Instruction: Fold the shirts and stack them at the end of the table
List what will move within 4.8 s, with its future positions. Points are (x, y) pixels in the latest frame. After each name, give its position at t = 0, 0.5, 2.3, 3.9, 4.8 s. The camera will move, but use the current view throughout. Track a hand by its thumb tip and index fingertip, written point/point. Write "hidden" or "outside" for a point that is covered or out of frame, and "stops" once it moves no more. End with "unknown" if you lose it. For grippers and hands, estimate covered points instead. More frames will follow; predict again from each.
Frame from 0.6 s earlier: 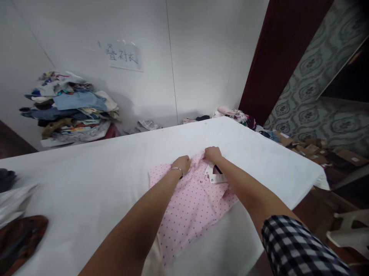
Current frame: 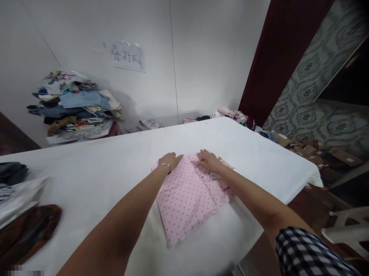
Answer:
pink polka-dot shirt: (191, 193) (176, 213) hidden hidden (217, 170)
left hand: (183, 155)/(176, 158) (160, 177)/(154, 179) (115, 269)/(121, 247) (148, 246)/(153, 238) unknown
right hand: (199, 163)/(197, 158) (229, 211)/(226, 206) (207, 221)/(197, 203) (183, 259)/(178, 258) (223, 159)/(221, 153)

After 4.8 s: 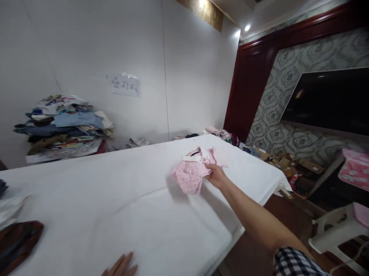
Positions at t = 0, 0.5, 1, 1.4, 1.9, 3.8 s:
pink polka-dot shirt: (196, 170) (213, 157) (206, 165) (192, 181) stops
brown and teal patterned shirt: (18, 242) (18, 242) (18, 242) (18, 242) outside (145, 156)
right hand: (205, 166)/(203, 162) (224, 153)/(223, 155) unknown

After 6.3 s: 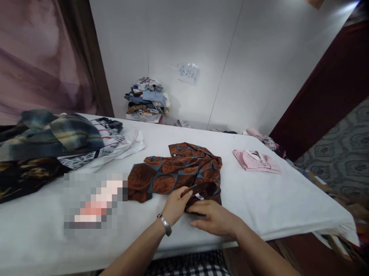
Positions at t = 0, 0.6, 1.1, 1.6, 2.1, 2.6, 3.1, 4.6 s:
brown and teal patterned shirt: (180, 172) (177, 178) (180, 174) (185, 161) (191, 167) (188, 140) (195, 176) (200, 170)
left hand: (192, 191)/(194, 195) (179, 176)/(181, 176) (194, 178)/(194, 178) (164, 144)/(165, 133) (167, 162)/(163, 161) outside/(136, 12) (165, 174)/(162, 162) unknown
right hand: (193, 224)/(185, 215) (209, 169)/(202, 167) (216, 142)/(213, 141) (235, 146)/(228, 143) (240, 135)/(238, 133) (236, 96)/(225, 96) (231, 145)/(228, 146) (240, 168)/(241, 164)

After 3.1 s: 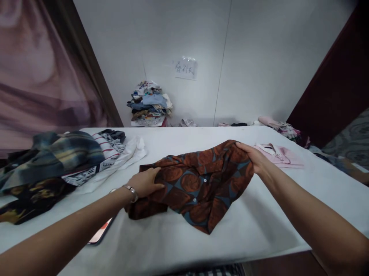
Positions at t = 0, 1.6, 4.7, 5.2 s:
brown and teal patterned shirt: (196, 184) (205, 173) (191, 155) (192, 157)
right hand: (235, 144)/(231, 146) (250, 168)/(252, 162) (261, 163)/(260, 166) (245, 156)/(245, 156)

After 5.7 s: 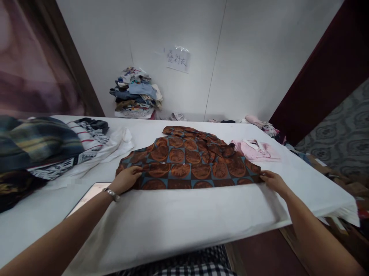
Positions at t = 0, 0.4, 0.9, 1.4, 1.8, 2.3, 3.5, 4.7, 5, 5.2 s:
brown and teal patterned shirt: (189, 163) (187, 162) (185, 161) (183, 162) (181, 161) (181, 161) (181, 161) (190, 159) (187, 160) (186, 161)
left hand: (141, 172)/(143, 171) (138, 171)/(138, 170) (143, 158)/(144, 159) (160, 177)/(160, 166) (159, 178)/(159, 167) (158, 179)/(158, 167) (176, 170)/(185, 169) (149, 157)/(147, 153) (149, 170)/(144, 162) (143, 169)/(143, 159)
right hand: (260, 176)/(258, 174) (230, 161)/(226, 159) (216, 152)/(213, 153) (210, 165)/(207, 162) (232, 142)/(229, 141) (220, 146)/(219, 146) (240, 172)/(238, 167) (238, 175)/(233, 172) (232, 177)/(230, 176) (234, 174)/(232, 175)

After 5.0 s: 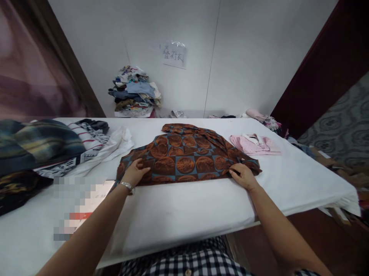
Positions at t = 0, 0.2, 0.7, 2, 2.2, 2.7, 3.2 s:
brown and teal patterned shirt: (186, 157) (184, 158) (179, 157) (179, 155) (178, 157) (178, 160) (182, 163)
left hand: (149, 167)/(144, 160) (143, 167)/(143, 157) (154, 183)/(155, 176) (151, 180)/(153, 172) (151, 178)/(154, 172) (135, 181)/(141, 178) (136, 186)/(143, 178)
right hand: (231, 172)/(228, 170) (233, 168)/(231, 170) (263, 163)/(262, 161) (263, 154)/(262, 155) (255, 160)/(261, 155) (260, 168)/(261, 165) (222, 177)/(220, 167)

